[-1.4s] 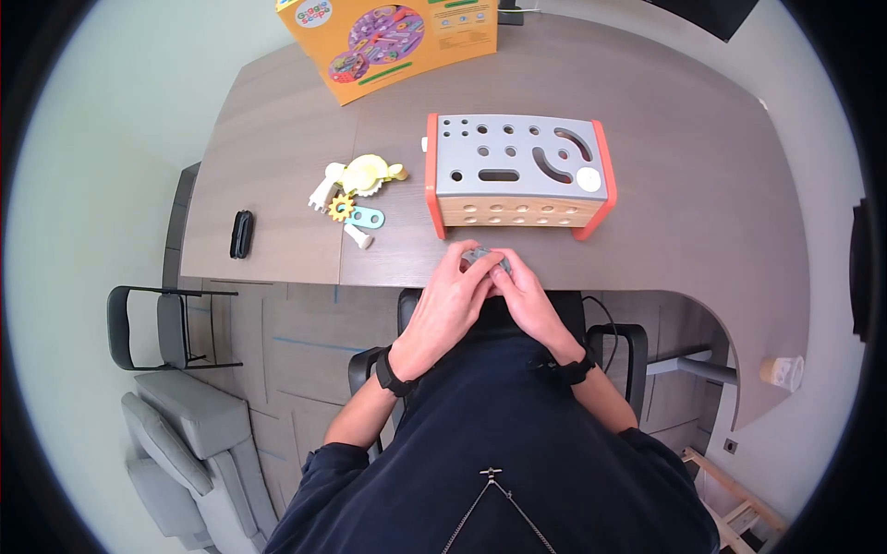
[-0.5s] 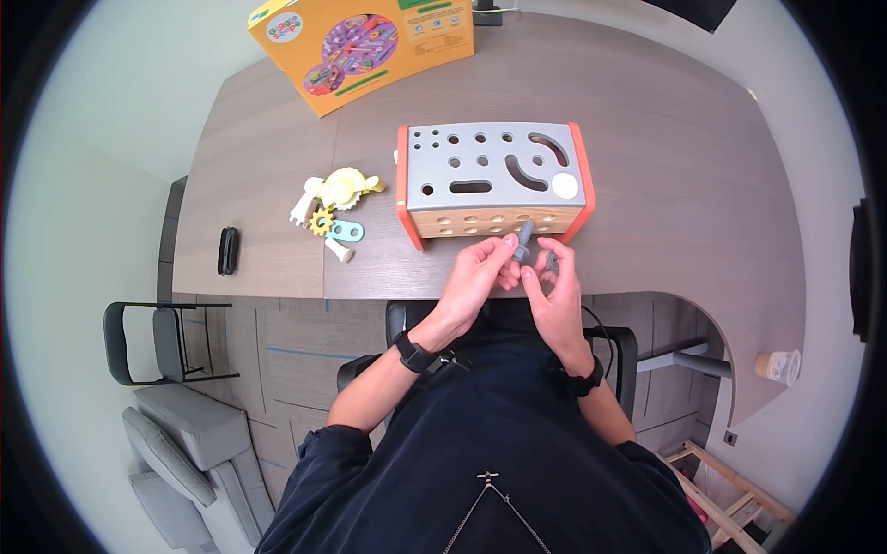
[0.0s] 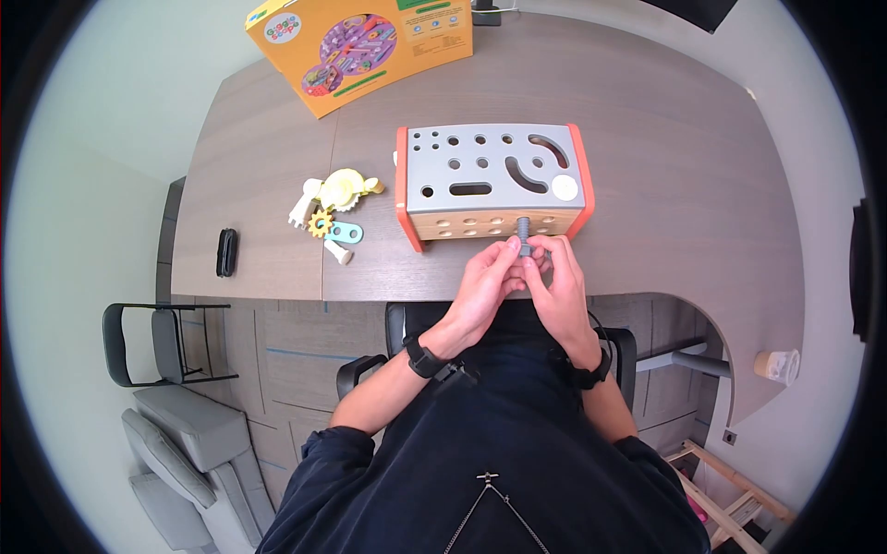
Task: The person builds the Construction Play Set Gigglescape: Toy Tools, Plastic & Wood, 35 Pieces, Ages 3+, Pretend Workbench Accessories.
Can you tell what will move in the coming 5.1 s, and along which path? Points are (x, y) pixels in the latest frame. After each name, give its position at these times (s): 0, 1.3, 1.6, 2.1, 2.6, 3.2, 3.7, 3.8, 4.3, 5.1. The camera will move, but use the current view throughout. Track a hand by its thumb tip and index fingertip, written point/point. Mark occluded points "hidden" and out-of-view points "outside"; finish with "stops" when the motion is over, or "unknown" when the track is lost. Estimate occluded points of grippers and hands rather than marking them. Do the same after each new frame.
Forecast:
wooden toy workbench with red ends: (493, 183) (489, 176) (474, 164) (463, 211) (461, 218) (484, 217) (492, 216) (491, 219) (491, 238) (489, 249)
gray toy bolt: (524, 237) (522, 213) (513, 203) (529, 239) (516, 245) (537, 258) (530, 251) (529, 252) (524, 267) (520, 277)
left hand: (512, 238)/(528, 253) (488, 246)/(496, 222) (473, 220)/(477, 197) (498, 214)/(479, 187) (500, 210)/(483, 200) (543, 216)/(508, 165) (467, 217)/(499, 197) (463, 227)/(487, 215) (479, 240)/(493, 233) (476, 252)/(494, 248)
right hand: (527, 261)/(529, 240) (529, 215)/(540, 190) (522, 212)/(545, 175) (530, 237)/(526, 231) (523, 236)/(510, 251) (551, 239)/(534, 257) (557, 235)/(539, 255) (554, 235)/(534, 255) (546, 249)/(532, 259) (542, 262)/(534, 270)

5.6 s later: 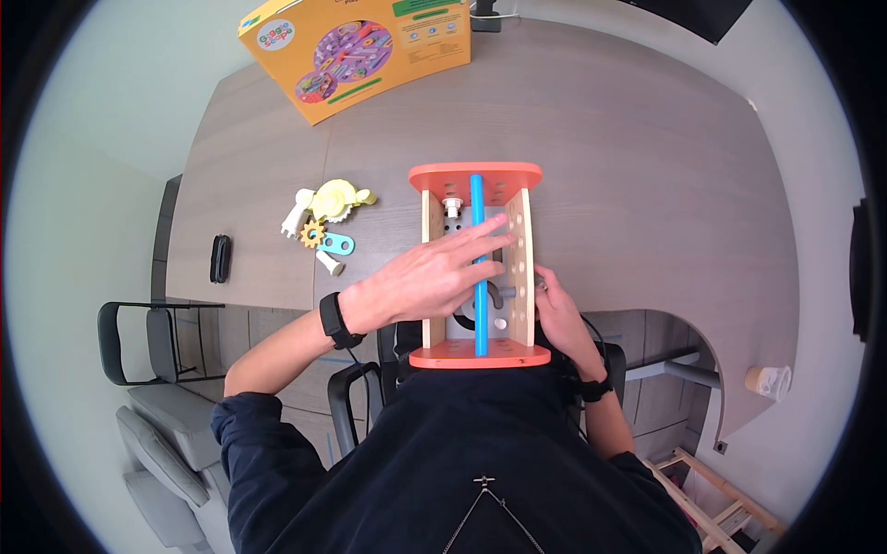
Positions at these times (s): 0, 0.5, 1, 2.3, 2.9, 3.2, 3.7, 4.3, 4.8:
gray toy nut: (541, 285) (545, 260) (519, 270) (495, 297) stops
left hand: (467, 277)/(489, 271) (481, 288)/(513, 262) (484, 283)/(515, 260) (485, 305)/(484, 287) (487, 306)/(478, 292) (486, 304)/(482, 291) (488, 308)/(483, 290) (489, 303)/(487, 284) (493, 302)/(489, 287)
right hand: (537, 284)/(530, 271) (534, 270)/(543, 244) (502, 286)/(502, 245) (524, 302)/(517, 288) (512, 312)/(517, 290) stops

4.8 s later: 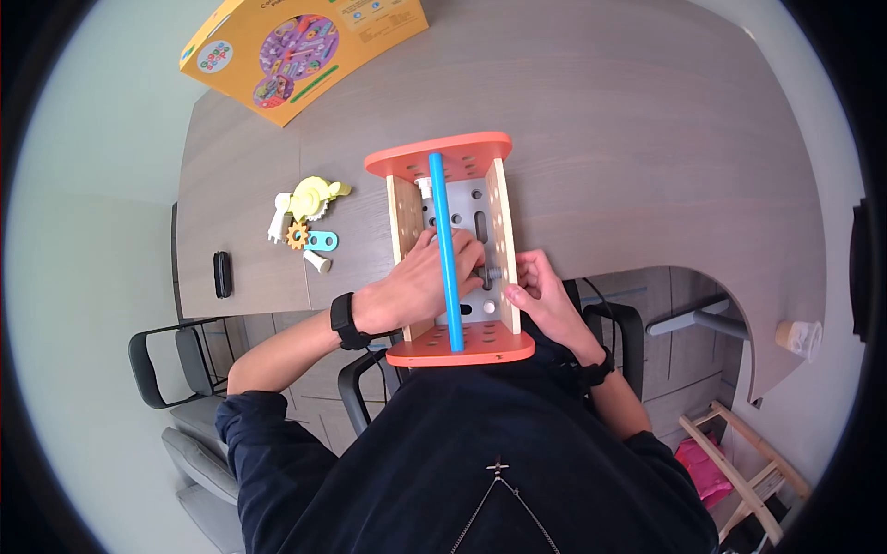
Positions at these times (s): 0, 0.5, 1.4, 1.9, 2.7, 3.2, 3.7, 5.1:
wooden toy workbench with red ends: (449, 251) (450, 252) (449, 251) (448, 251) (448, 251) (448, 251) (450, 251) (447, 146)
gray toy bolt: (496, 273) (496, 274) (495, 273) hidden hidden hidden (491, 276) (489, 182)
left hand: (478, 281)/(473, 264) (479, 276)/(470, 267) (487, 280)/(481, 260) (489, 277)/(481, 257) (495, 272)/(483, 272) (498, 275)/(482, 275) (427, 274)/(435, 253) (337, 280)/(333, 256)
right hand: (503, 286)/(509, 263) (503, 287)/(509, 262) (502, 287)/(509, 262) (502, 287)/(508, 262) (501, 289)/(508, 263) (501, 288)/(508, 264) (505, 286)/(510, 261) (506, 190)/(457, 179)

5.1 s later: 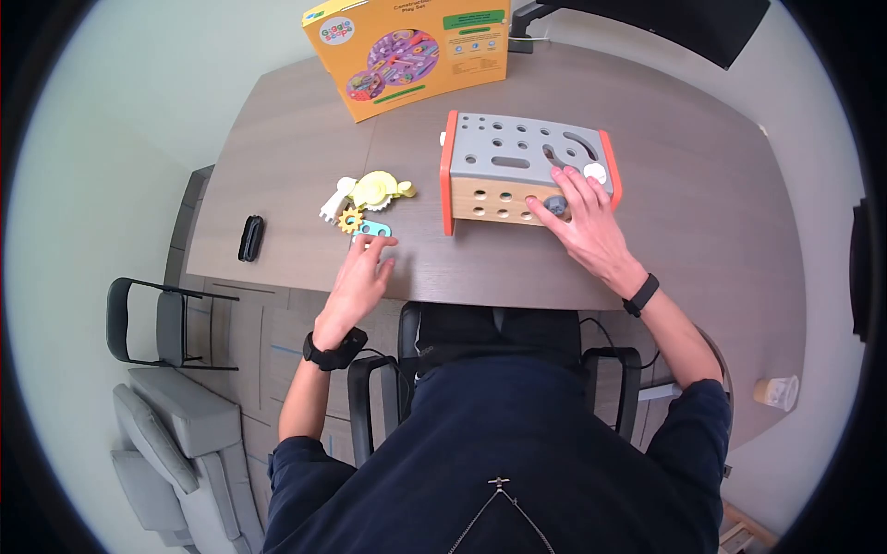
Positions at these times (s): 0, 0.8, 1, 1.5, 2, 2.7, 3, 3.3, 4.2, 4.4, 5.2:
white toy bolt: hidden (379, 246) (386, 240) (422, 250) (454, 266) (464, 273) (473, 254) (495, 258) (501, 223) stops
orange toy gear: (351, 219) (351, 219) (351, 219) (351, 219) (351, 219) (350, 219) (437, 237) (488, 246) (501, 230) (501, 229) (503, 211)
left hand: (392, 263)/(393, 242) (382, 260)/(374, 249) (391, 257)/(379, 246) (429, 266)/(424, 251) (441, 270)/(444, 251) (360, 228)/(337, 224) (434, 258)/(418, 227) (475, 268)/(474, 235) (500, 237)/(492, 175) (501, 236)/(492, 175) (502, 221)/(498, 174)
right hand: (563, 218)/(532, 198) (549, 231)/(529, 206) (533, 241)/(526, 211) (464, 272)/(464, 257) (459, 262)/(450, 256) (476, 271)/(463, 267) (487, 259)/(475, 249) (500, 260)/(496, 243) (505, 240)/(506, 223) (506, 239)/(505, 220) (506, 233)/(515, 202)

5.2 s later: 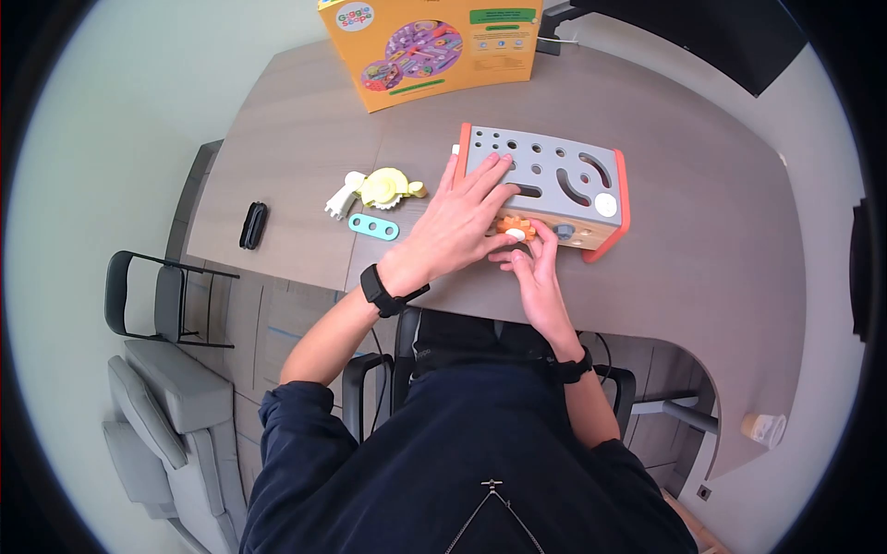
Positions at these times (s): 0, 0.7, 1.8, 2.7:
yellow toy circular saw: (383, 188) (378, 186) (496, 138) (492, 136)
teal three-hole strip: (373, 227) (373, 227) hidden (417, 177)
left hand: (513, 239)/(514, 190) (339, 203)/(349, 172) (484, 133)/(479, 96) (410, 194)/(406, 153)
right hand: (516, 250)/(528, 218) (503, 285)/(514, 252) (497, 294)/(503, 264) (528, 256)/(527, 229)

